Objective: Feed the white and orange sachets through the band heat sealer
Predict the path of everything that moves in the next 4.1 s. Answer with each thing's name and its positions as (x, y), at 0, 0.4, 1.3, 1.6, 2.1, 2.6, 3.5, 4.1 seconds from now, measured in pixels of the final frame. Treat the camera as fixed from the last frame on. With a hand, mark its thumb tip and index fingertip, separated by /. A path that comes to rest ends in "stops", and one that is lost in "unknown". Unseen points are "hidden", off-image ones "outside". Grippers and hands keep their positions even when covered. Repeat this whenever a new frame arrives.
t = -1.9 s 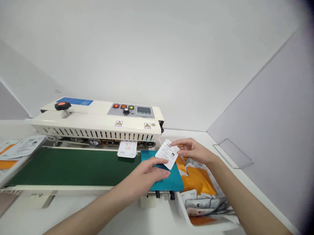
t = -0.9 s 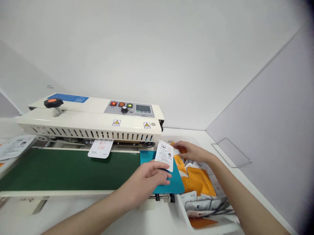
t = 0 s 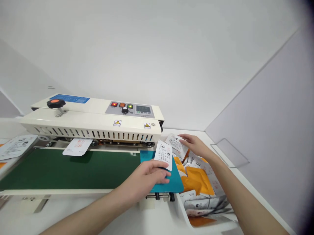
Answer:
white sachet with black print: (163, 155) (163, 155) (161, 154) (152, 152) (11, 153) stops
white sachet with black print: (175, 142) (175, 147) (175, 149) (177, 146) (182, 139) (172, 149) (171, 154) (171, 155)
left hand: (168, 171)/(168, 166) (168, 168)/(168, 165) (163, 166)/(165, 161) (154, 165)/(155, 158) (151, 167)/(155, 157) (174, 174)/(179, 164) (169, 171)/(174, 165) (167, 169)/(172, 165)
right hand: (180, 139)/(177, 138) (179, 144)/(175, 140) (178, 149)/(174, 144) (179, 147)/(176, 138) (185, 137)/(181, 136) (179, 145)/(173, 143) (178, 142)/(174, 142) (179, 155)/(172, 147)

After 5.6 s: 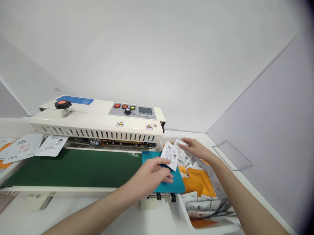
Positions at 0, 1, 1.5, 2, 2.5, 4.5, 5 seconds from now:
white sachet with black print: (169, 155) (157, 148) (147, 148) (38, 144) stops
white sachet with red print: (181, 149) (178, 148) (178, 147) (178, 153) (172, 157) (169, 158) (168, 156)
left hand: (166, 169)/(171, 163) (162, 165)/(159, 154) (154, 166)/(150, 152) (175, 177)/(178, 168) (173, 176)/(174, 166) (171, 170)/(173, 167) (171, 168)/(172, 165)
right hand: (179, 145)/(178, 146) (180, 143)/(178, 144) (183, 141)/(179, 140) (183, 147)/(180, 146) (180, 152)/(174, 150) (180, 147)/(178, 142) (181, 144)/(181, 146)

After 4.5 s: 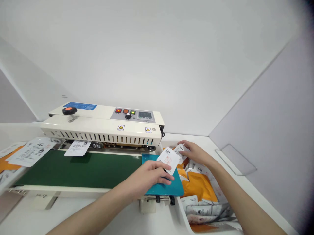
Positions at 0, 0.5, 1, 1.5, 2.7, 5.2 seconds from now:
white sachet with red print: (168, 161) (168, 159) (162, 157) (146, 154) (18, 152) (18, 152)
white sachet with black print: (181, 153) (182, 157) (181, 161) (180, 160) (179, 162) (94, 189)
left hand: (169, 172)/(171, 169) (169, 170)/(170, 167) (162, 169)/(164, 162) (149, 168)/(149, 157) (31, 178)/(45, 170) outside/(5, 161)
right hand: (181, 151)/(178, 145) (181, 148)/(181, 149) (179, 152)/(178, 154) (178, 154)/(174, 153) (185, 149)/(181, 147) (102, 176)/(102, 167)

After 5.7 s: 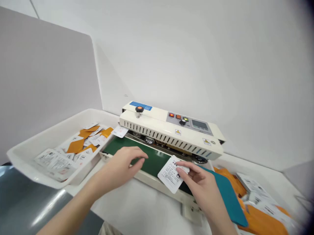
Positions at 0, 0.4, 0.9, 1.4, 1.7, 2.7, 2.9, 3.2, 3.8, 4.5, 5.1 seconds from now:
white sachet with black print: (173, 174) (225, 186) (245, 180) (218, 167) (212, 164) (186, 151) stops
white sachet with red print: hidden (261, 187) (261, 187) (259, 187) (248, 182) (239, 176) (235, 178) (234, 177) (236, 179) (237, 177) (237, 176)
white sachet with black print: hidden hidden hidden hidden hidden hidden hidden hidden (243, 179) (245, 171) (242, 180)
left hand: (143, 159)/(149, 160) (209, 189)/(219, 191) (237, 191)/(230, 183) (218, 180)/(209, 168) (214, 178)/(204, 165) (243, 196)/(248, 195) (241, 195)/(241, 190) (239, 195)/(239, 190) (242, 196)/(241, 192) (243, 192)/(240, 189) (241, 190)/(238, 187)
right hand: (178, 167)/(176, 164) (232, 183)/(222, 175) (256, 200)/(249, 187) (256, 192)/(255, 182) (249, 185)/(248, 177) (246, 174)/(230, 164) (245, 173)/(232, 170) (241, 168)/(236, 167) (245, 184)/(244, 175) (249, 168)/(243, 166) (240, 178)/(233, 172)

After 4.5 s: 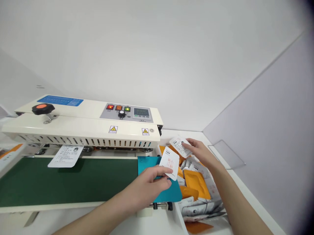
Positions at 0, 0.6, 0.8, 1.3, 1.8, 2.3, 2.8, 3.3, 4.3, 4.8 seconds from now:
white sachet with red print: (169, 163) (169, 162) (169, 163) (166, 161) (152, 158) (141, 157) stops
white sachet with black print: (180, 146) (180, 154) (181, 157) (178, 159) (179, 155) (184, 150) (186, 156) (179, 154) (184, 173) (175, 166)
white sachet with black print: hidden hidden hidden hidden hidden hidden (187, 169) (180, 165) (178, 150) (175, 147)
left hand: (173, 179)/(173, 171) (171, 177)/(172, 170) (170, 178)/(171, 170) (167, 175)/(168, 166) (152, 169)/(154, 160) (153, 177)/(159, 167) (186, 171)/(189, 159) (178, 166)/(176, 149) (177, 178)/(184, 179) (177, 178)/(178, 172)
right hand: (182, 142)/(179, 142) (177, 153)/(174, 149) (179, 154)/(174, 151) (177, 158)/(174, 149) (178, 153)/(176, 149) (183, 142)/(180, 141) (183, 153)/(176, 149) (183, 156)/(176, 150) (179, 146)/(175, 145) (178, 151)/(173, 143)

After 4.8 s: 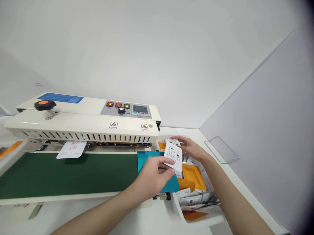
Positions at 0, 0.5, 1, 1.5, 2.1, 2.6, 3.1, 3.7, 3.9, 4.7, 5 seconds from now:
white sachet with black print: (173, 157) (170, 155) (157, 150) (145, 152) (88, 150) stops
white sachet with black print: (173, 143) (174, 144) (173, 148) (175, 144) (173, 147) (170, 156) (167, 155) stops
left hand: (175, 170)/(176, 164) (175, 170)/(174, 162) (160, 164)/(158, 154) (146, 163)/(144, 153) (174, 168)/(176, 161) (171, 169)/(174, 167) (169, 171)/(171, 165) (166, 171)/(172, 164) (166, 172)/(171, 164) (167, 169)/(171, 164) (166, 168)/(171, 164)
right hand: (175, 146)/(171, 139) (174, 146)/(171, 142) (174, 146)/(170, 143) (177, 142)/(174, 136) (178, 142)/(175, 139) (175, 151)/(168, 149) (169, 151)/(168, 154) (173, 145)/(171, 144) (174, 145)/(172, 142) (176, 142)/(176, 139) (175, 144)/(174, 143)

